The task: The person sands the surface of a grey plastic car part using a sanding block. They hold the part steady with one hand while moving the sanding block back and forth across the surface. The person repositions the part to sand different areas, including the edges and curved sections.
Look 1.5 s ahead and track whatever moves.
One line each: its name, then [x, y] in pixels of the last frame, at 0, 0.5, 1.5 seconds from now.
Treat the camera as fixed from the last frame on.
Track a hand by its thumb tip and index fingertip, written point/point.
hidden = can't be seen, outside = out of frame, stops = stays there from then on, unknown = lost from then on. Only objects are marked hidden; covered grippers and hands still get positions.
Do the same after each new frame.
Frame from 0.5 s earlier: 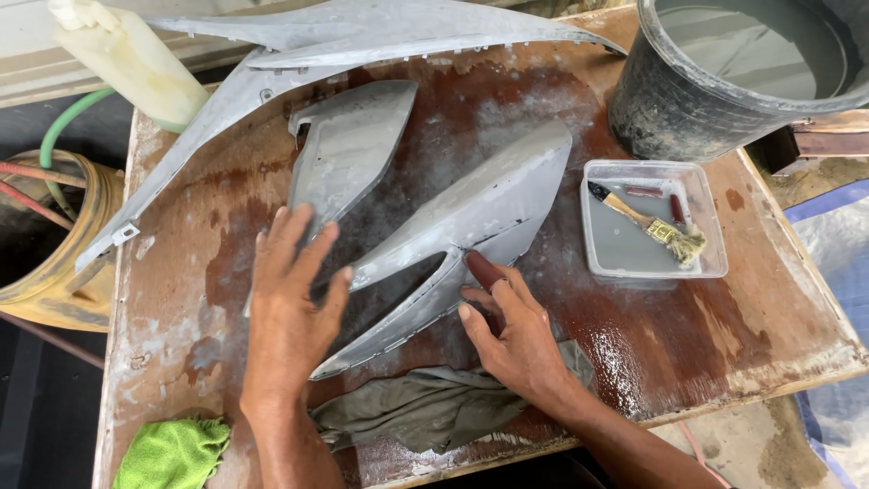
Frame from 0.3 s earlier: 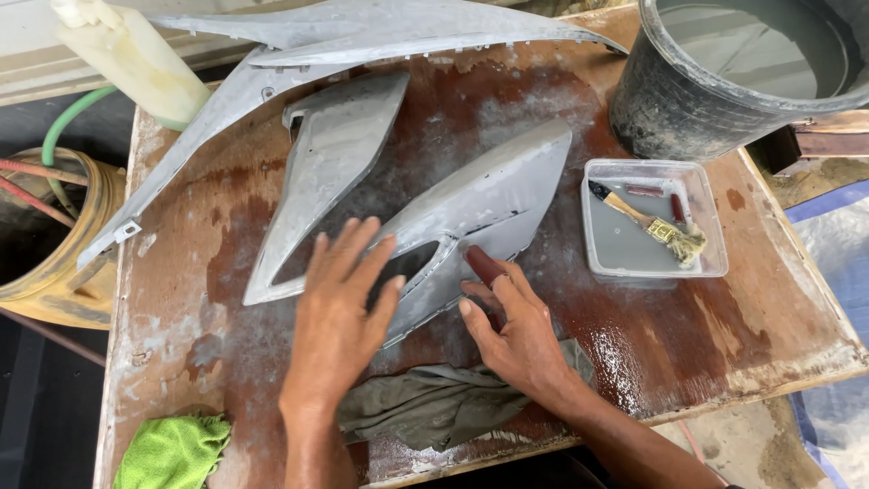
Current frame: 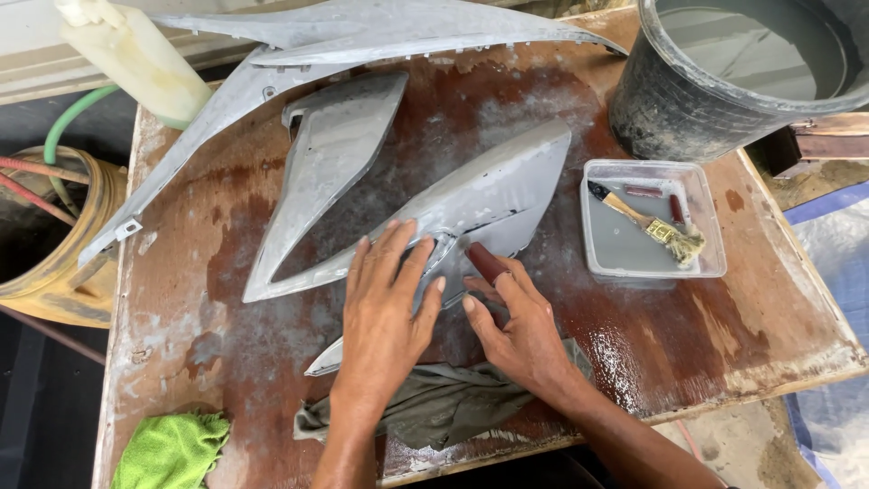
small dark red sanding block: [485, 262] [615, 226] [582, 221]
left hand: [440, 281]/[432, 242] [589, 281]/[584, 227] [502, 241]/[502, 216]
right hand: [467, 296]/[471, 279] [602, 238]/[601, 251] [584, 244]/[571, 225]

